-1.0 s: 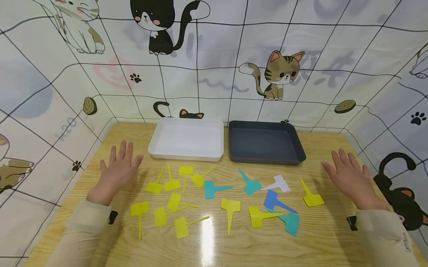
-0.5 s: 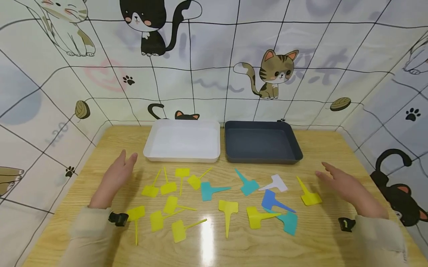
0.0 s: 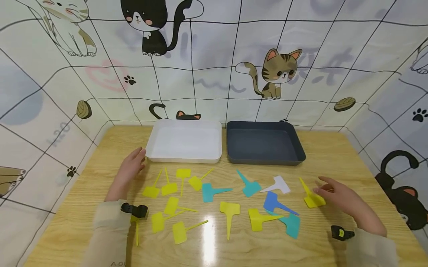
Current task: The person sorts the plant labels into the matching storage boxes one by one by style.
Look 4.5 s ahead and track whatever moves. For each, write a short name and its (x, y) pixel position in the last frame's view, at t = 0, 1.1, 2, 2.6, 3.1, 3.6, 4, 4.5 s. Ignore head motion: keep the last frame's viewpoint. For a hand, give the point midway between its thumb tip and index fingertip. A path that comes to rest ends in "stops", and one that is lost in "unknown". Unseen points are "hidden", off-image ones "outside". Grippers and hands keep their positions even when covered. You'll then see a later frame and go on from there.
yellow T-shaped plant label: (312, 197) (304, 195) (301, 187) (305, 185) (312, 177) (308, 163) (293, 155) (280, 149)
left hand: (145, 149) (154, 151) (155, 151) (152, 150) (152, 150) (149, 148) stops
right hand: (319, 184) (310, 192) (307, 187) (310, 184) (318, 175) (314, 163) (299, 155) (285, 150)

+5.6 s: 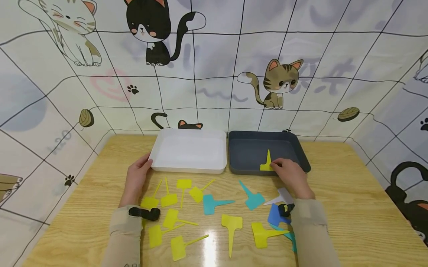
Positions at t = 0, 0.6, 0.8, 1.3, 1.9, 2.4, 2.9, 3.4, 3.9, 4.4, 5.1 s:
white T-shaped plant label: (282, 197) (282, 197) (282, 197) (282, 197) (282, 197) (282, 197) (281, 196) (283, 201) (283, 196) (286, 190) (292, 164)
right hand: (274, 165) (272, 164) (272, 164) (277, 158) (282, 167) (286, 188) (288, 197) (288, 197) (287, 188) (292, 181) (304, 163)

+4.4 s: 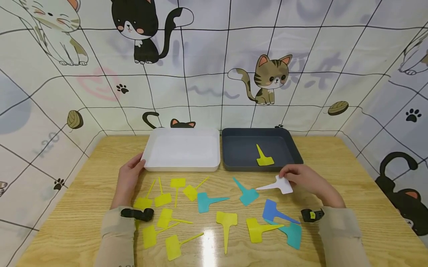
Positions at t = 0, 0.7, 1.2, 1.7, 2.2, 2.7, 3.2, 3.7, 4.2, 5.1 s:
white T-shaped plant label: (280, 185) (284, 159) (285, 157) (280, 160) stops
right hand: (285, 175) (297, 158) (298, 159) (291, 163) (292, 163) (291, 163) (290, 161) (271, 182) (267, 212) (267, 225)

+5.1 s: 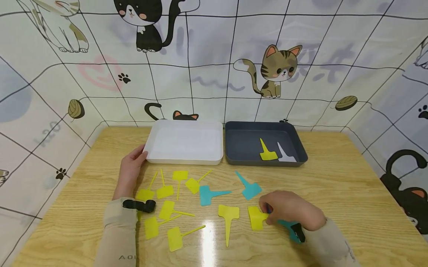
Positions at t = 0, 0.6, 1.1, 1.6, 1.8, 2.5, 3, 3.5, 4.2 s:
yellow T-shaped plant label: (259, 217) (262, 202) (262, 197) (263, 179) (267, 165) (270, 135) (271, 125) (271, 130) (275, 135)
blue T-shaped plant label: (270, 210) hidden hidden (274, 200) stops
right hand: (270, 220) (270, 210) (271, 205) (272, 191) (274, 179) (272, 151) (277, 135) (279, 142) (285, 142)

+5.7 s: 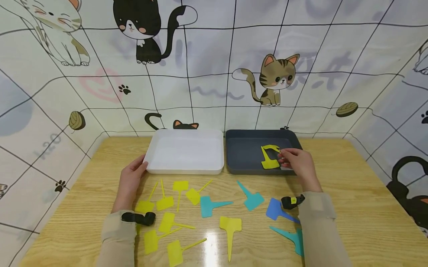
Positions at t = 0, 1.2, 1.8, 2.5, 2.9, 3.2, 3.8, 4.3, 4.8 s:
right hand: (285, 150) (281, 155) (278, 158) (277, 158) (282, 148) (279, 144) (281, 190) (298, 240) (299, 244)

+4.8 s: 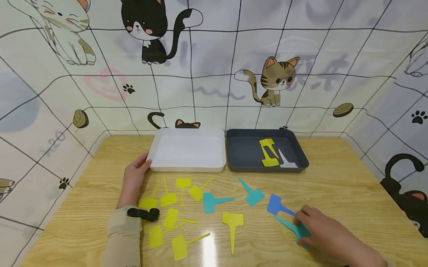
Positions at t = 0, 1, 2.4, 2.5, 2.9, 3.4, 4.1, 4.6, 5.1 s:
teal T-shaped plant label: (298, 231) (287, 225) (254, 152) (253, 148) (251, 146) (249, 151) (247, 159) (248, 159) (239, 162)
right hand: (298, 237) (288, 226) (261, 150) (260, 148) (257, 147) (256, 154) (251, 162) (251, 161) (244, 162)

